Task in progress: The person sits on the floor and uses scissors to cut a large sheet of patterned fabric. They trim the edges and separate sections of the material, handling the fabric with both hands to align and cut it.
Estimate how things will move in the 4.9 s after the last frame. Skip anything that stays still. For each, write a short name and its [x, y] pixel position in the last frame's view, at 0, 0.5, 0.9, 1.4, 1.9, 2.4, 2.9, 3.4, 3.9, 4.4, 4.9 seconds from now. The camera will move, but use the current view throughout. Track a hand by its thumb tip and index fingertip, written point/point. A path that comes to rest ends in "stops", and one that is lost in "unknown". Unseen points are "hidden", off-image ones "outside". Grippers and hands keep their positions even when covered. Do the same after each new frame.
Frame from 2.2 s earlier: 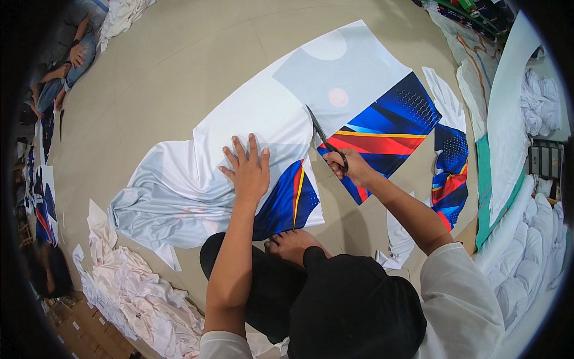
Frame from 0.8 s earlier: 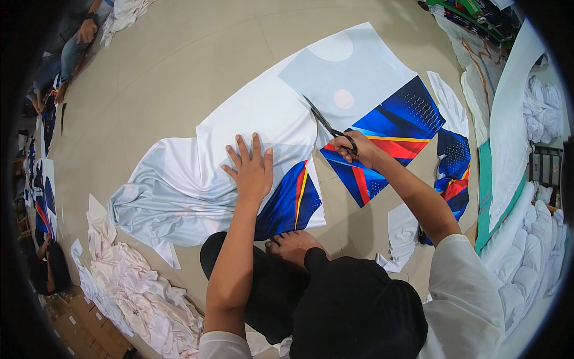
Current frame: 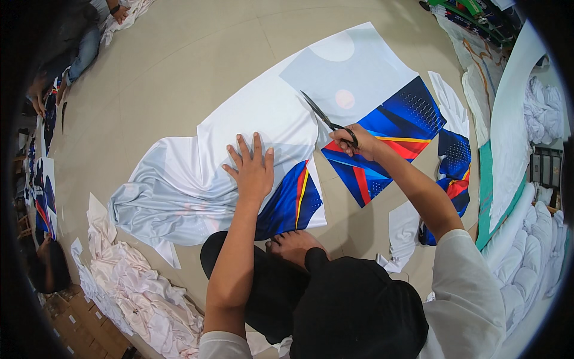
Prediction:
black-handled scissors: [328, 122] [321, 114] [322, 115] [313, 103] [312, 102] [303, 94] [300, 92] [300, 91] [293, 87] [283, 84] [281, 79]
right hand: [331, 135]/[340, 143] [326, 128]/[336, 134] [329, 130]/[337, 134] [321, 118]/[330, 124] [321, 119]/[330, 122] [314, 109]/[325, 115] [313, 109]/[324, 112] [313, 107]/[323, 111] [309, 100]/[321, 106] [301, 96]/[312, 101] [294, 93]/[304, 98]

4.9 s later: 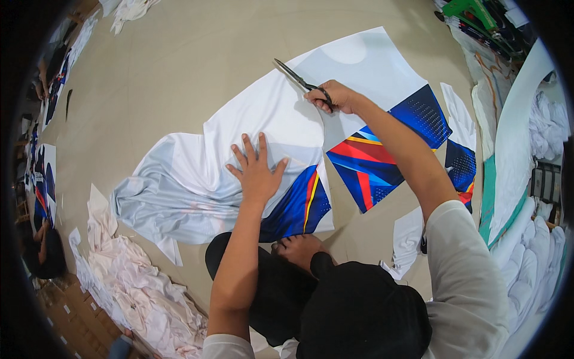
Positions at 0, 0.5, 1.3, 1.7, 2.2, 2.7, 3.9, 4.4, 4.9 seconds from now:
black-handled scissors: [305, 85] [413, 178] [417, 204] [421, 207] [421, 207] [440, 206] stops
printed jersey body panel: [378, 100] [378, 100] [373, 114] [314, 134] [306, 131] [308, 143] [290, 203] [228, 91] [278, 154]
large white and blue patterned fabric sheet: [221, 176] [193, 182] [181, 240] stops
left hand: [280, 161]/[261, 135] [206, 173]/[188, 154] [332, 158]/[326, 146] [230, 152]/[229, 147] [300, 147]/[299, 133] [300, 198]/[297, 190] [176, 262]/[174, 251] [53, 208]/[55, 192] [144, 213]/[150, 211]
right hand: [305, 96]/[315, 102] [401, 187]/[407, 197] [399, 210]/[409, 220] [406, 221]/[415, 221] [404, 213]/[411, 209] [338, 192]/[329, 173] [370, 105]/[359, 106] [434, 37]/[422, 33] [372, 154]/[377, 151]

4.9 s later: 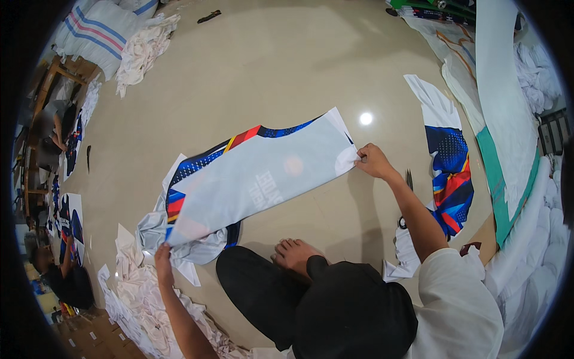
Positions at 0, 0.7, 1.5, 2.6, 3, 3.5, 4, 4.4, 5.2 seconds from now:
printed jersey body panel: [260, 178] [262, 196] [268, 193] [273, 193] [274, 193] [274, 192] [273, 190] [270, 193] [276, 185]
left hand: [163, 243]/[169, 242] [170, 258]/[170, 261] [240, 189]/[235, 183] [233, 204]/[234, 199] [236, 165]/[235, 154] [244, 156]/[241, 149] [240, 165]/[235, 161] [233, 179]/[228, 172] [256, 143]/[254, 140]
right hand: [353, 162]/[359, 158] [359, 184]/[364, 184] [338, 151]/[340, 148] [303, 190]/[292, 177] [331, 157]/[334, 151] [333, 153]/[343, 149] [332, 153]/[340, 144] [320, 142]/[327, 129] [350, 134]/[351, 131]

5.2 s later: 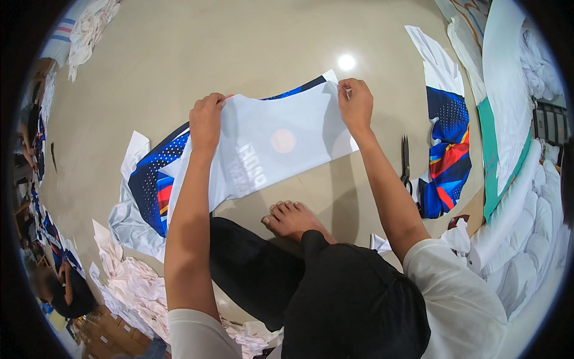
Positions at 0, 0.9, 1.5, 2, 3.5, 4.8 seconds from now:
left hand: [224, 102]/[221, 99] [224, 113]/[222, 109] [233, 102]/[229, 100] [232, 102]/[229, 99] [234, 103]/[228, 98] [279, 124]/[264, 99]
right hand: [341, 88]/[342, 84] [339, 82]/[340, 80] [337, 83]/[339, 83] [338, 84]/[340, 84] [335, 79]/[338, 81] [300, 105]/[309, 81]

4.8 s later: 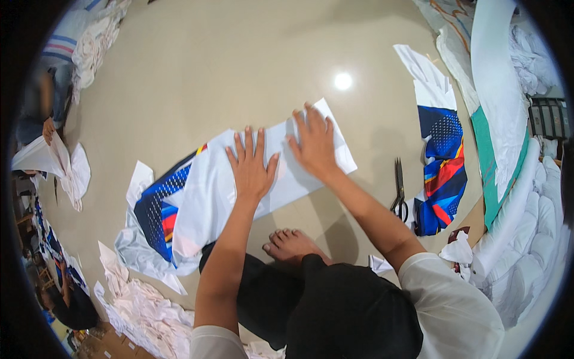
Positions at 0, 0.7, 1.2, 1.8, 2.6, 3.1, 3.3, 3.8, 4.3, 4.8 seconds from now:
printed jersey body panel: [247, 180] [241, 182] [225, 187] [232, 193] [235, 191] [233, 194] [235, 195] [232, 194] [228, 196] [233, 195]
left hand: [275, 154]/[259, 130] [254, 164]/[240, 136] [215, 196]/[192, 180] [196, 186]/[189, 184] [193, 183]/[181, 179] [225, 167]/[207, 146] [259, 161]/[242, 135] [264, 150]/[246, 125] [270, 151]/[249, 129] [273, 161]/[251, 138]
right hand: [294, 135]/[301, 111] [307, 145]/[326, 120] [255, 144]/[260, 113] [299, 138]/[308, 128] [302, 137]/[312, 131] [302, 137]/[311, 130] [304, 137]/[313, 129] [306, 140]/[314, 131] [310, 138]/[317, 129] [378, 175]/[386, 166]

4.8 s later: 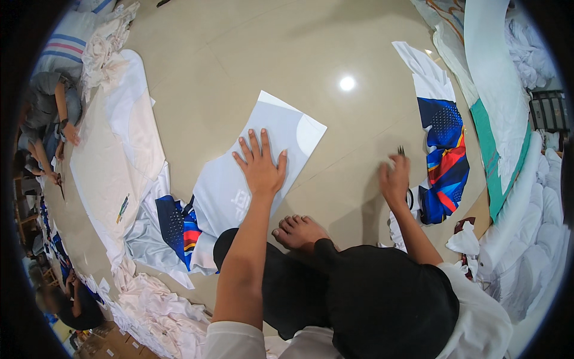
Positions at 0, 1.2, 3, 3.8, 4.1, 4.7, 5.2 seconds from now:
black-handled scissors: [406, 184] [396, 177] [326, 176] [326, 178] [325, 180] [319, 176] [316, 178]
left hand: [282, 152]/[261, 131] [269, 145]/[248, 129] unknown
right hand: [383, 165]/[390, 156] [388, 194]/[392, 194] [334, 191]/[348, 198] [335, 198]/[345, 203] [330, 198]/[341, 204] [324, 193]/[331, 200] [322, 197]/[327, 203]

